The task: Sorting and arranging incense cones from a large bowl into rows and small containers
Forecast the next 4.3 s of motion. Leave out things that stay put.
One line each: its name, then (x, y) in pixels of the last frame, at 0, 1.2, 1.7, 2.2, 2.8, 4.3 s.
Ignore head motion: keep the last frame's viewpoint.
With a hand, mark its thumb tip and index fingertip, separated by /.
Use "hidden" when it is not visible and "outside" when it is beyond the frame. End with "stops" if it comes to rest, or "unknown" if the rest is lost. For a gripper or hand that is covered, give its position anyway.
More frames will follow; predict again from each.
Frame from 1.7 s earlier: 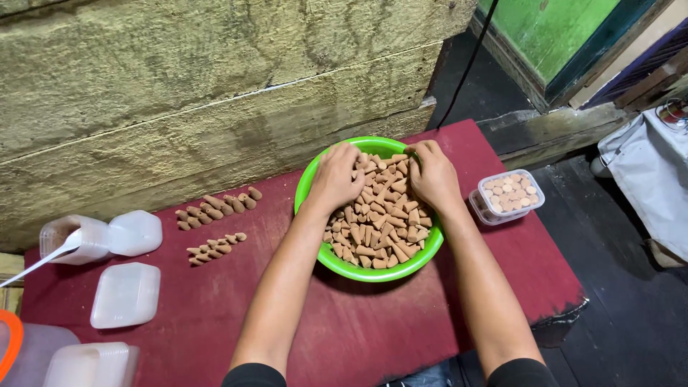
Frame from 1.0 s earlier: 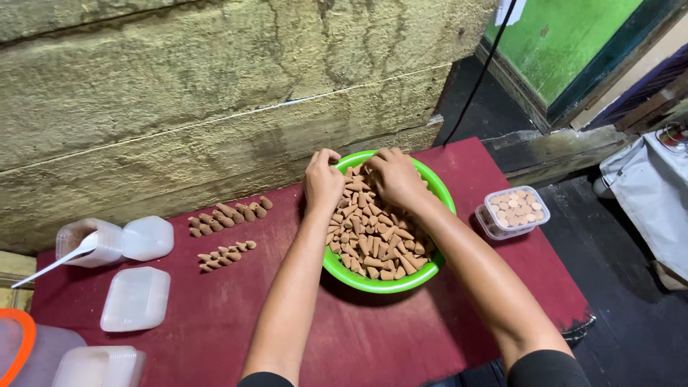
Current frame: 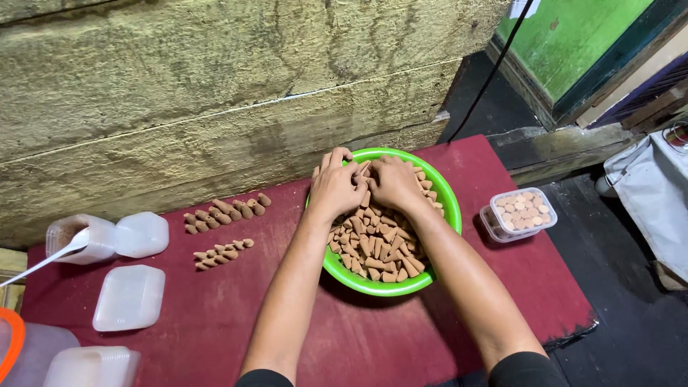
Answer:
small brown incense cone: hidden (386, 148) (388, 148) (383, 151) (380, 155) (365, 168)
small brown incense cone: hidden (365, 164) (364, 163) (363, 156) (355, 150) (315, 209)
left hand: (361, 185)/(353, 184) (367, 194)/(366, 189) (356, 162)/(362, 160) (361, 162)/(359, 154) (354, 157)/(357, 145) (324, 214)/(325, 207)
right hand: (370, 182)/(374, 175) (389, 154)/(391, 146) (393, 153)/(394, 144) (387, 154)/(386, 143) (380, 155)/(384, 145) (367, 177)/(364, 167)

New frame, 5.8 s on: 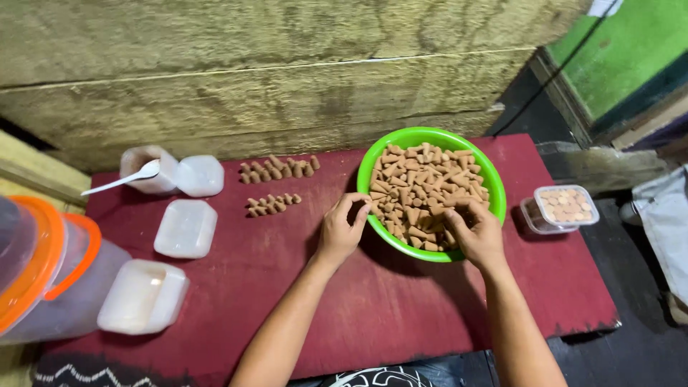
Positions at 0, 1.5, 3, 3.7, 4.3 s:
small brown incense cone: (443, 212) (300, 199) hidden (301, 204) (301, 204)
small brown incense cone: (369, 201) (289, 200) hidden (300, 197) (300, 197)
left hand: (368, 205)/(369, 199) (291, 207)/(289, 204) (342, 223)/(347, 214) (424, 223)/(425, 212) (444, 235)/(440, 219)
right hand: (448, 211)/(446, 201) (307, 206)/(307, 201) (377, 239)/(381, 233) (454, 223)/(458, 207) (461, 219)/(464, 206)

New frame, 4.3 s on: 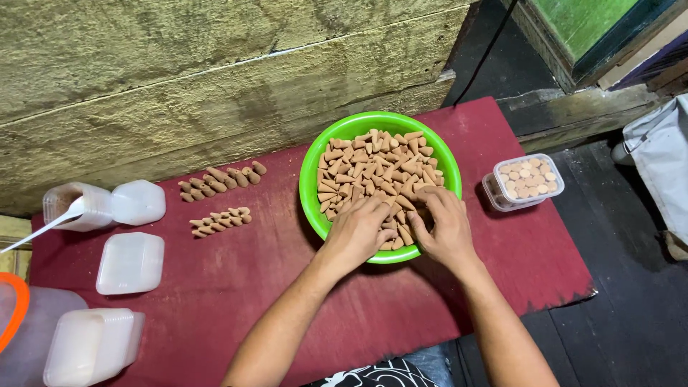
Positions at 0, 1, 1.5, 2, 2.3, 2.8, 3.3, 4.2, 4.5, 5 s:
small brown incense cone: hidden hidden hidden hidden hidden hidden hidden (393, 190) (392, 192) (412, 191)
small brown incense cone: hidden hidden hidden hidden hidden hidden hidden (350, 202) (350, 197) (331, 187)
left hand: (393, 234)/(386, 218) (367, 209)/(370, 201) (368, 211)/(370, 203) (370, 212)/(369, 204) (369, 212)/(368, 202) (364, 214)/(362, 204) (365, 216)/(362, 207) (357, 205)/(356, 192) (354, 199)/(359, 182) (336, 191)/(336, 176)
right hand: (410, 214)/(411, 199) (418, 210)/(412, 204) (410, 239)/(414, 230) (408, 239)/(413, 231) (409, 238)/(415, 230) (407, 237)/(409, 228) (411, 237)/(416, 230) (395, 194)/(389, 169) (389, 197)/(390, 185) (413, 191)/(414, 172)

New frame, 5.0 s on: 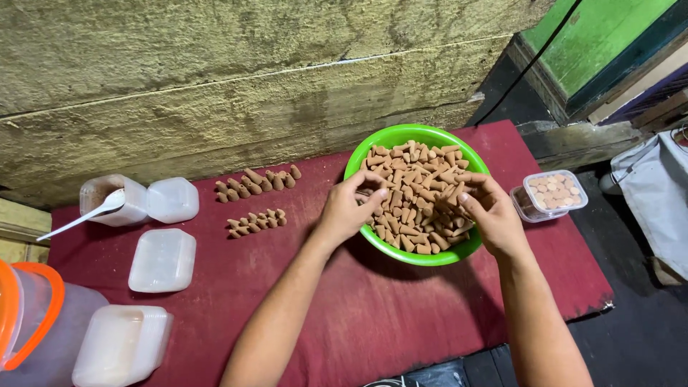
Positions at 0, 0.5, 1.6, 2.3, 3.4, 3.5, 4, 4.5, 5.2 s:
small brown incense cone: (456, 195) (436, 195) (465, 201) hidden (346, 236) (324, 252) (257, 250) (246, 235) (248, 238)
small brown incense cone: (380, 188) (339, 203) hidden (379, 189) (324, 234) (302, 252) (230, 253) (235, 241) (237, 242)
left hand: (385, 191)/(384, 178) (343, 210)/(344, 198) (385, 217)/(390, 205) (383, 191)/(385, 182) (321, 240)/(325, 225) (300, 258)/(303, 244) (232, 256)/(230, 250) (239, 245)/(235, 239) (232, 243)/(230, 239)
right hand: (459, 194)/(458, 177) (443, 189)/(444, 179) (465, 200)/(468, 193) (409, 213)/(411, 206) (350, 231)/(346, 222) (326, 251)/(322, 240) (259, 252)/(259, 245) (253, 241)/(248, 234) (260, 245)/(264, 243)

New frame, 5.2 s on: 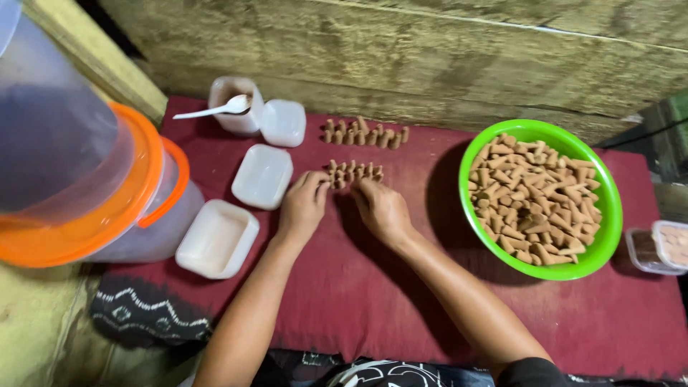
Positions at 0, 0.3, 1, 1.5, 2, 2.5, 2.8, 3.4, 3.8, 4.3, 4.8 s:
small brown incense cone: hidden hidden hidden hidden hidden (622, 202) (619, 204) (631, 199) (610, 197) (532, 191) (380, 185)
small brown incense cone: hidden hidden hidden hidden hidden hidden hidden hidden (511, 187) (379, 181) (353, 182)
left hand: (327, 183)/(327, 179) (334, 187)/(335, 195) (489, 201)/(501, 200) (566, 249)/(589, 228) (520, 212)/(515, 211) (554, 212)/(579, 207) (555, 170)/(554, 173) (554, 210)/(556, 198) (512, 192)/(516, 185) (378, 183)/(378, 177) (352, 182)/(353, 177)
right hand: (353, 194)/(356, 194) (420, 234)/(431, 240) (621, 221)/(624, 205) (613, 232)/(638, 196) (570, 217)/(576, 207) (628, 203)/(622, 193) (627, 203)/(619, 195) (624, 202)/(619, 194) (611, 202)/(613, 191) (538, 187)/(543, 175) (376, 190)/(379, 182)

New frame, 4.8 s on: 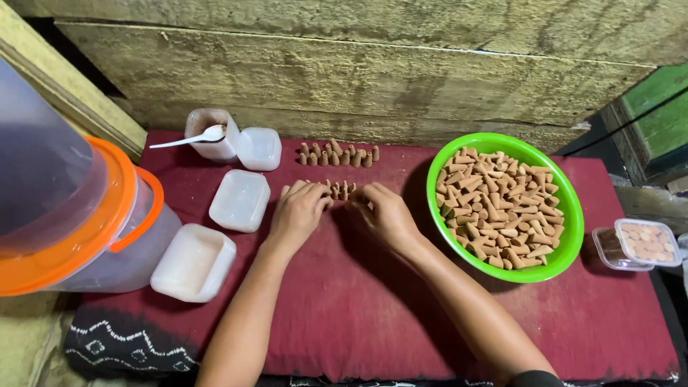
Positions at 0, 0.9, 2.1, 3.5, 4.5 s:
small brown incense cone: (354, 200) (335, 190) (337, 191) (339, 201) (339, 201)
left hand: (328, 200)/(329, 195) (327, 200)/(325, 199) (328, 200)/(329, 193) (326, 190)/(337, 184) (519, 210)/(510, 177)
right hand: (351, 205)/(352, 197) (336, 201)/(340, 195) (342, 200)/(343, 195) (420, 232)/(433, 237) (578, 216)/(569, 208)

